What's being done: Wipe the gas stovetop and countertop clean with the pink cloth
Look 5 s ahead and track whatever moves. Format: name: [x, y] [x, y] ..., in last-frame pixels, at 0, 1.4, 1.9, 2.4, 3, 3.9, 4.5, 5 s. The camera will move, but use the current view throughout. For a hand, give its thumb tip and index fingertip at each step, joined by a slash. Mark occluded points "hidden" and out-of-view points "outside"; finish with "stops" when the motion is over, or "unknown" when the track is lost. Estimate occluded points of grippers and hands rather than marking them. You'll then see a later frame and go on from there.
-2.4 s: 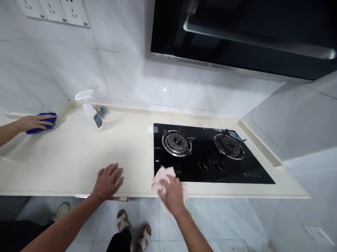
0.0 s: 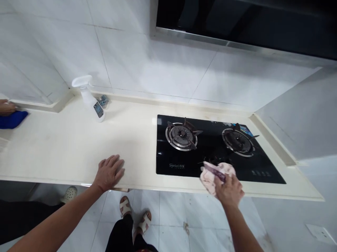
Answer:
pink cloth: [217, 177] [221, 175] [241, 151] [212, 149] [218, 157] [210, 169] [215, 177] [195, 172]
right hand: [217, 176]/[224, 173] [222, 176]/[228, 172] [243, 149]/[249, 149] [215, 148]/[219, 144] [220, 173]/[221, 168] [220, 156]/[219, 155] [224, 170]/[230, 170] [196, 167]/[202, 162]

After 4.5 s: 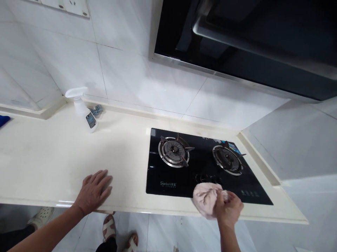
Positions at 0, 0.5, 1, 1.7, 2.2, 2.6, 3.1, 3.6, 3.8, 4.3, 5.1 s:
pink cloth: [207, 198] [188, 192] [189, 188] [190, 182] [162, 191] [141, 199] [104, 212] [154, 219] [135, 189] [128, 186] [130, 189]
left hand: [109, 187]/[111, 178] [109, 187]/[111, 178] [109, 188]/[112, 179] [109, 191]/[111, 182] [110, 195]/[110, 185] [109, 194]/[110, 184] [99, 188]/[103, 180] [76, 172]/[81, 167] [79, 170]/[84, 164] stops
right hand: [216, 191]/[222, 191] [189, 187]/[194, 182] unknown

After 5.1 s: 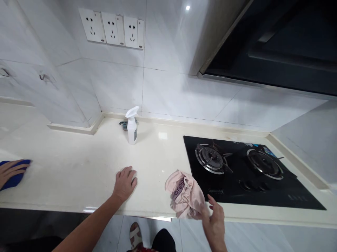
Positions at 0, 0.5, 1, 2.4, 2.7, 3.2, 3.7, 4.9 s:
pink cloth: [185, 195] [181, 188] [179, 162] [152, 147] [156, 182] [167, 139] [138, 180] [166, 170]
left hand: [134, 178]/[136, 174] [134, 179]/[136, 174] [134, 180]/[136, 174] [134, 182]/[136, 175] [134, 180]/[136, 174] [134, 181]/[135, 174] [131, 180]/[129, 169] [179, 175]/[176, 167]
right hand: [203, 205]/[208, 196] [171, 189]/[180, 179] [170, 161]/[177, 155] [144, 150]/[142, 144] [151, 197]/[145, 186] [165, 138]/[166, 134] [126, 187]/[124, 171] [201, 198]/[202, 186]

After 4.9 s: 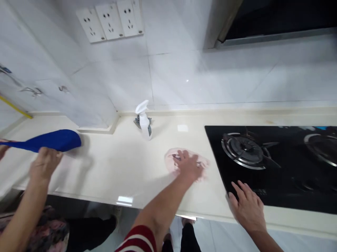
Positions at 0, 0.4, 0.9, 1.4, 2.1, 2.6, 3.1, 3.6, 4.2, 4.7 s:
pink cloth: [185, 163] [161, 189] [164, 197] [215, 202] [187, 200] [209, 191] [186, 195] [237, 216] [255, 194] [214, 162]
left hand: [201, 169]/[196, 160] [168, 196]/[166, 185] [172, 213]/[168, 198] [227, 227]/[231, 211] [177, 202]/[183, 189] [216, 213]/[212, 192] [162, 185]/[162, 175] [181, 180]/[180, 171] stops
right hand: [231, 195]/[231, 181] [231, 195]/[232, 183] [231, 192]/[232, 182] [238, 194]/[232, 184] [240, 196]/[232, 187] [246, 196]/[239, 186] [174, 217]/[170, 194] [243, 234]/[228, 217] [238, 189]/[242, 178] [205, 159]/[202, 149]

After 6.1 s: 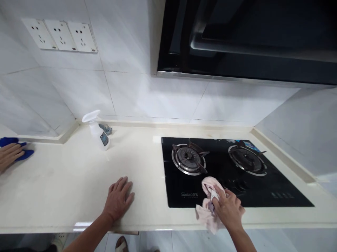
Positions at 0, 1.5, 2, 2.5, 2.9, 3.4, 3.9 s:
pink cloth: [212, 203] [208, 189] [199, 239] [220, 208] [209, 205] [165, 204] [259, 220]
right hand: [213, 196]/[213, 187] [212, 178]/[208, 173] [206, 240]/[195, 226] [238, 208]/[233, 199] [205, 192]/[214, 183] [160, 219]/[155, 206] [255, 209]/[259, 210]

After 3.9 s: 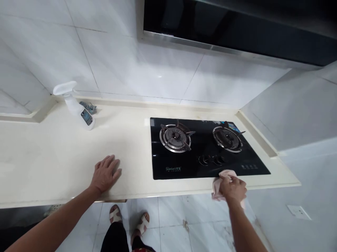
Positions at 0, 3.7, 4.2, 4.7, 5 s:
pink cloth: [226, 185] hidden [81, 219] [175, 191] [133, 181]

